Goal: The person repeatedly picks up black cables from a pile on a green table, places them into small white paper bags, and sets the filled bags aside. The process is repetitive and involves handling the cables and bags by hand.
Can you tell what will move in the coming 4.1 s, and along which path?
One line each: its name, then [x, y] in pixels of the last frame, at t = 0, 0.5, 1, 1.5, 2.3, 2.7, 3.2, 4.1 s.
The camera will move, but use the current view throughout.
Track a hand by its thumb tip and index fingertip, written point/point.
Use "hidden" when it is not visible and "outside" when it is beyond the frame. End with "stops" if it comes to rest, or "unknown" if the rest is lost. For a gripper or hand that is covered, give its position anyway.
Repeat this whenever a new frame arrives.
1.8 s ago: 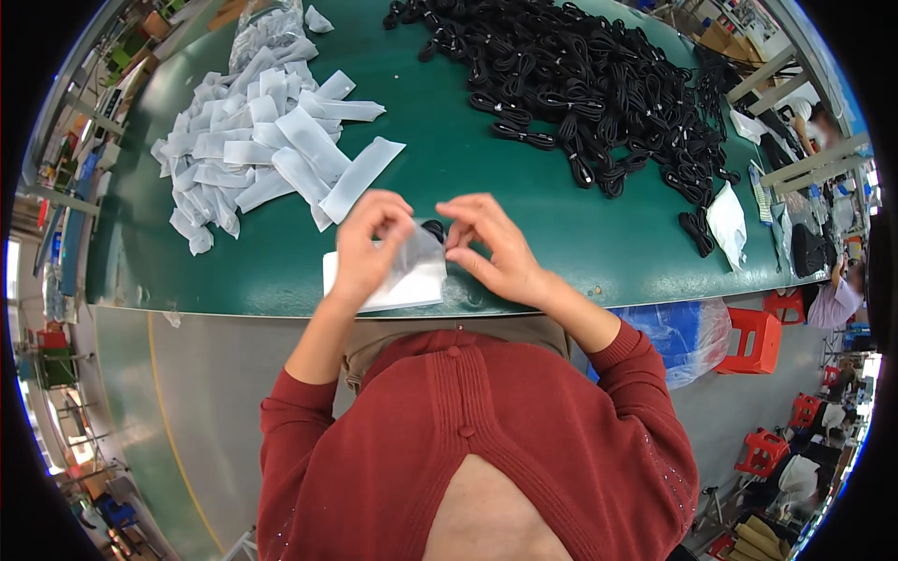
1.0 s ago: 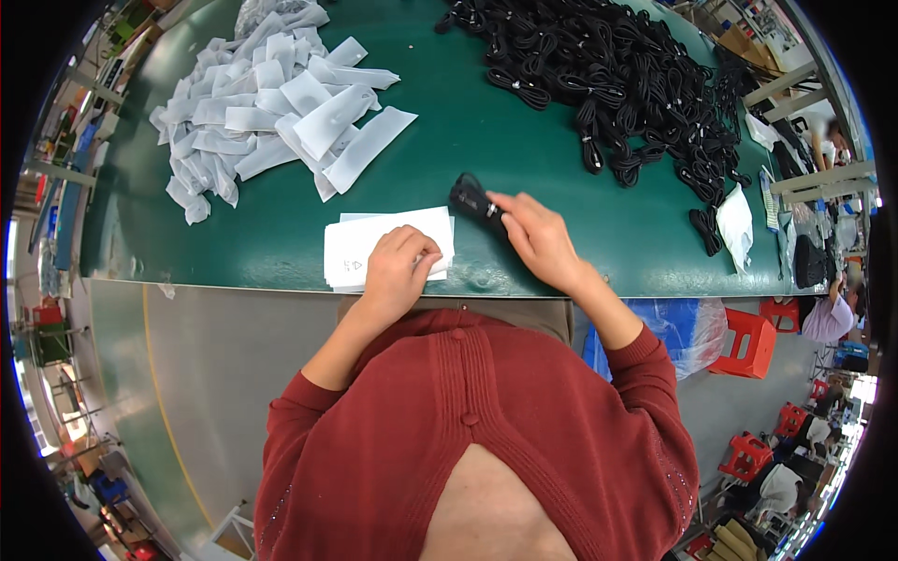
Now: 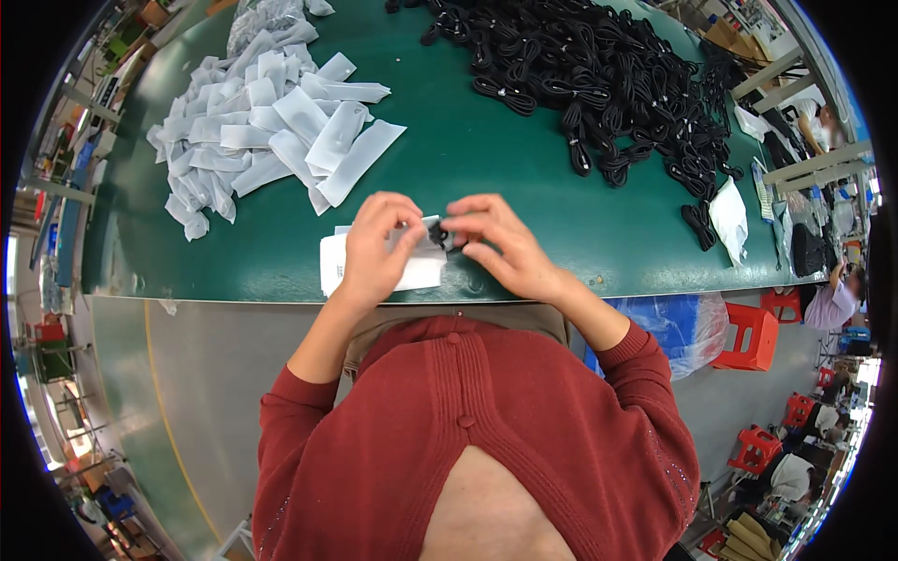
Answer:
small white bag: [418, 250] [349, 129] [349, 129] [349, 129] [349, 129] hidden hidden hidden
coiled black cable: [578, 153] [570, 147] [471, 251] [478, 266] [384, 160] hidden hidden hidden
small white bag: hidden [394, 259] [373, 268] [374, 267] [391, 179] [307, 98] [353, 135] [353, 135]
coiled black cable: hidden hidden hidden hidden hidden hidden [498, 164] [468, 262]
left hand: [420, 231]/[414, 228] [385, 214]/[380, 195] [420, 262]/[417, 259] [427, 271]/[426, 267] [353, 151]/[363, 148] [255, 78]/[265, 75] [433, 268]/[429, 256] [433, 260]/[432, 256]
right hand: [466, 251]/[449, 227] [566, 166]/[577, 156] [502, 257]/[489, 246] [495, 250]/[478, 274] [485, 166]/[481, 137] [563, 105]/[559, 89] [489, 181]/[491, 160] [460, 239]/[470, 247]

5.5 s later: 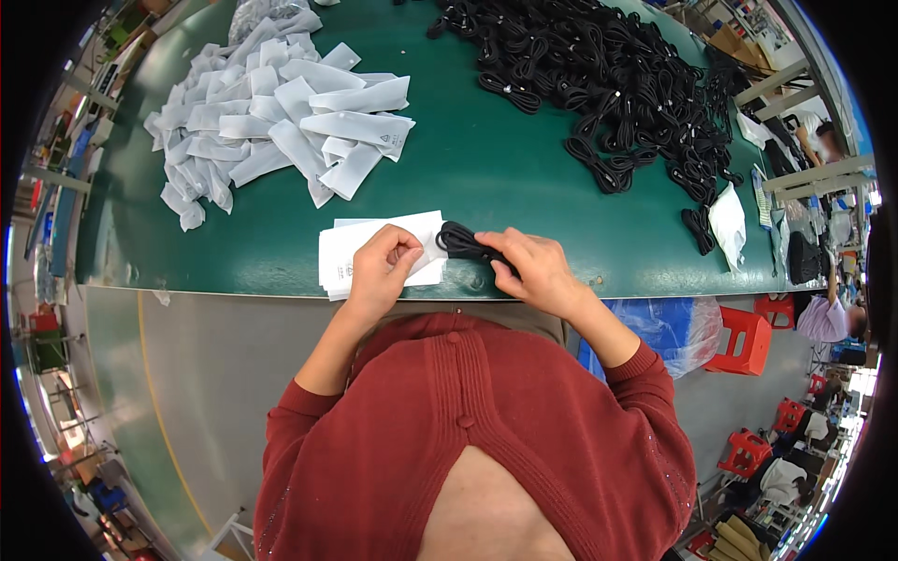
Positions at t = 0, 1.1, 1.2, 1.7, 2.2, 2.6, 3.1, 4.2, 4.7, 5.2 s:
small white bag: [376, 254] [374, 258] [375, 257] [413, 247] [334, 94] [334, 94] [334, 94] hidden hidden hidden
coiled black cable: hidden hidden hidden [587, 164] [585, 164] [496, 212] [464, 254] hidden hidden hidden
small white bag: hidden hidden hidden hidden [386, 251] [374, 256] [373, 255] [335, 132] stops
coiled black cable: hidden hidden hidden hidden hidden [618, 168] [618, 168] [603, 169] [476, 242] [467, 253]
left hand: [417, 251]/[413, 250] [429, 260]/[427, 258] [434, 261]/[430, 260] [430, 232]/[426, 229] [344, 159]/[338, 143] [427, 258]/[423, 252] [420, 249]/[416, 248] [418, 254]/[416, 236] [416, 252]/[412, 251] [423, 257]/[418, 253]
right hand: [498, 263]/[482, 237] [483, 248]/[481, 244] [479, 251]/[480, 248] [461, 249]/[459, 224] [601, 188]/[610, 169] [514, 225]/[521, 210] [488, 269]/[491, 258] [580, 187]/[591, 181] [495, 251]/[494, 230] [475, 256]/[475, 242]

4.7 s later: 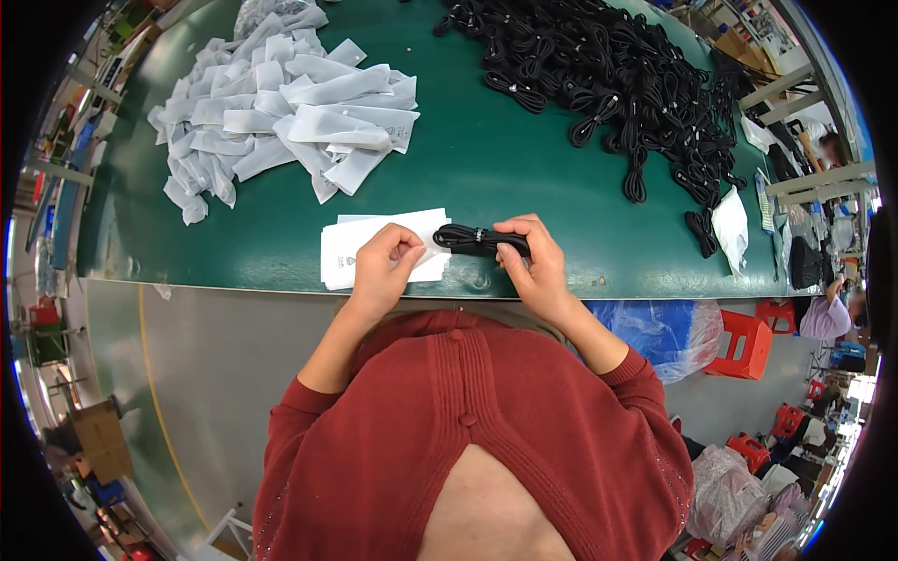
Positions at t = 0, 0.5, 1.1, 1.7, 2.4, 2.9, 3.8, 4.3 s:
coiled black cable: [480, 240] [471, 251] [459, 261] [435, 207] hidden hidden hidden hidden
small white bag: [373, 252] [375, 255] [386, 252] [415, 236] hidden hidden hidden hidden
coiled black cable: hidden hidden hidden hidden [546, 153] [468, 248] [413, 163] [376, 120]
small white bag: hidden hidden hidden hidden [378, 252] [373, 255] [407, 186] [370, 136]
left hand: [419, 249]/[415, 249] [426, 254]/[421, 250] [413, 250]/[407, 248] [412, 212]/[408, 208] [433, 257]/[431, 248] [420, 250]/[416, 247] [374, 169]/[379, 176] [355, 88]/[366, 91]
right hand: [499, 249]/[497, 229] [478, 254]/[478, 241] [476, 261]/[465, 252] [443, 237]/[449, 204] [556, 174]/[564, 152] [482, 259]/[476, 238] [504, 186]/[504, 159] [570, 148]/[581, 138]

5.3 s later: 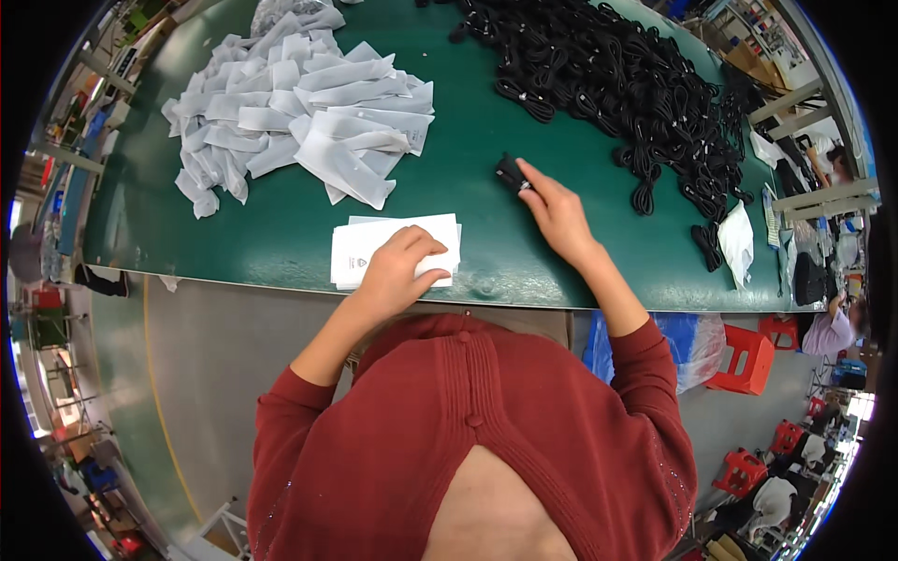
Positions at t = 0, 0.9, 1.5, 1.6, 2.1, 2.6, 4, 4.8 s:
coiled black cable: [515, 177] [486, 269] [433, 173] hidden hidden hidden hidden hidden
small white bag: [389, 252] [400, 267] [435, 189] [374, 127] [350, 185] stops
coiled black cable: hidden hidden hidden hidden [574, 203] [475, 258] [478, 248] [481, 260]
small white bag: hidden hidden hidden [397, 249] [388, 254] [386, 253] [386, 250] [414, 232]
left hand: [442, 267]/[441, 251] [441, 270]/[439, 267] [390, 163]/[391, 161] [328, 105]/[327, 93] [440, 262]/[438, 251] [432, 256]/[427, 251] [437, 263]/[438, 257] [441, 254]/[442, 250]
right hand: [523, 192]/[523, 160] [483, 253]/[472, 265] [537, 193]/[550, 166] [623, 166]/[644, 158] [577, 212]/[578, 201] [486, 273]/[482, 249] [490, 263]/[489, 239] [480, 254]/[477, 249]

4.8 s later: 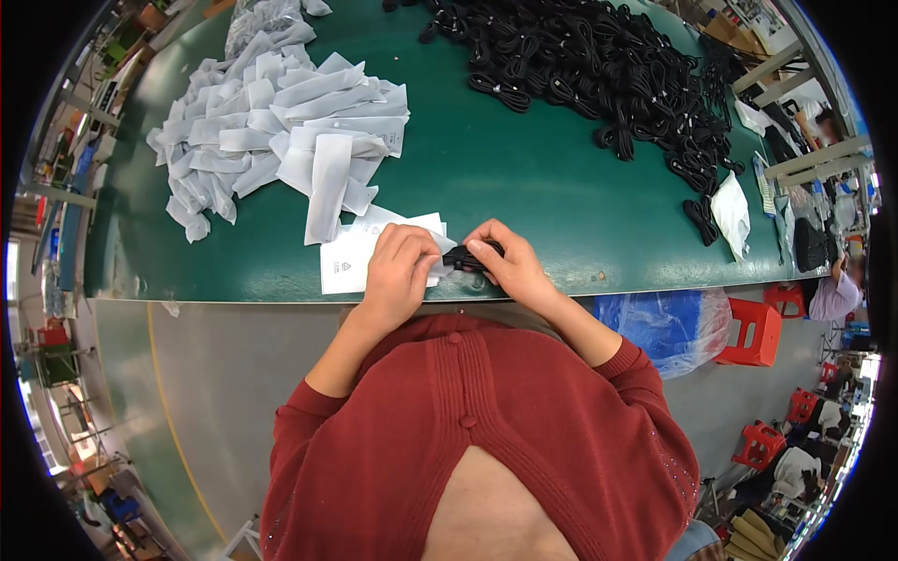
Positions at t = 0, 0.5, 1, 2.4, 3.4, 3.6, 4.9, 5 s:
small white bag: [400, 236] [367, 144] [320, 144] [320, 144] hidden hidden hidden hidden
coiled black cable: hidden hidden [605, 143] [465, 261] hidden hidden hidden hidden
small white bag: hidden [386, 253] [376, 254] [377, 257] [356, 123] stops
coiled black cable: hidden hidden hidden hidden [543, 153] [504, 194] [459, 275] [461, 262]
left hand: [428, 254]/[429, 251] [315, 123]/[329, 116] [416, 252]/[415, 237] [428, 258]/[425, 254] [416, 268]/[413, 258] [418, 259]/[414, 258] [421, 256]/[416, 253] [425, 256]/[420, 253]
right hand: [468, 250]/[465, 246] [529, 156]/[539, 135] [614, 160]/[614, 144] [460, 261]/[453, 248] [552, 165]/[560, 151] [512, 205]/[513, 181] [471, 256]/[460, 262] [465, 265]/[457, 250]

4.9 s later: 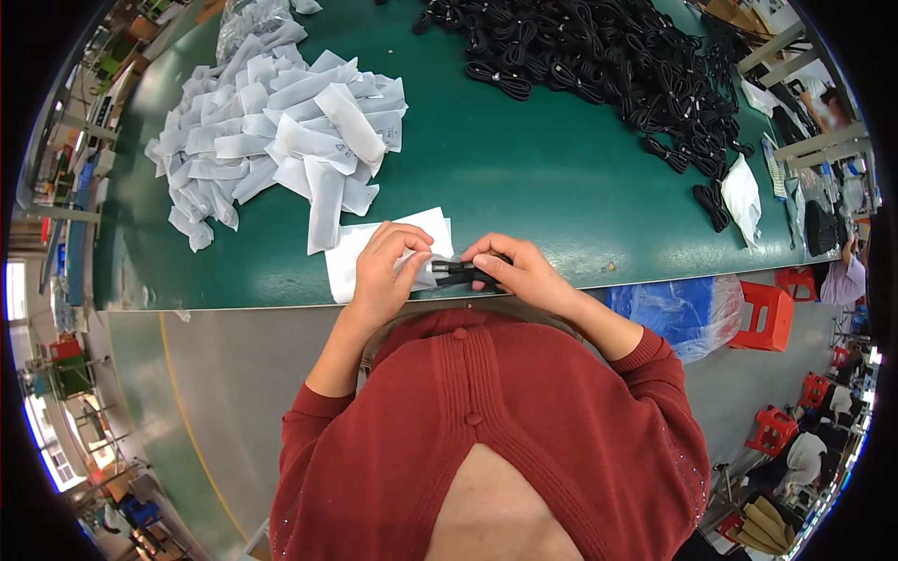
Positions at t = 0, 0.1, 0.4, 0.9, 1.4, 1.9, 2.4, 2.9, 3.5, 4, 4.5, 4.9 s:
coiled black cable: [466, 271] [467, 258] [452, 224] hidden hidden hidden hidden hidden hidden hidden hidden hidden
small white bag: [379, 261] [383, 258] [425, 250] [340, 167] [340, 167] [340, 167] hidden hidden hidden hidden hidden hidden
coiled black cable: [498, 80] [498, 80] [498, 80] [503, 78] [464, 181] [463, 259] [405, 173] hidden hidden hidden hidden hidden
small white bag: hidden hidden hidden [388, 255] [383, 259] [383, 260] [409, 194] [341, 133] [341, 133] [341, 133] hidden hidden
coiled black cable: hidden hidden hidden [663, 153] [663, 153] [663, 153] [663, 153] [630, 142] [470, 249] [481, 260] hidden hidden
small white bag: hidden hidden hidden hidden hidden hidden hidden [388, 255] [382, 259] [395, 259] [361, 149] [384, 132]
left hand: [427, 254]/[421, 251] [431, 254]/[425, 251] [420, 225]/[416, 224] [274, 122]/[267, 114] [433, 258]/[429, 253] [431, 258]/[426, 254] [379, 168]/[383, 170] [422, 253]/[418, 239] [426, 251]/[421, 249] [443, 265]/[439, 260] [305, 139]/[313, 129] [429, 253]/[423, 236]
right hand: [478, 252]/[467, 258] [471, 262]/[463, 246] [459, 231]/[458, 194] [501, 107]/[511, 90] [489, 187]/[487, 178] [483, 263]/[473, 246] [507, 201]/[504, 172] [638, 161]/[646, 151] [504, 264]/[493, 244] [484, 262]/[470, 249] [585, 125]/[596, 105] [586, 154]/[596, 136]

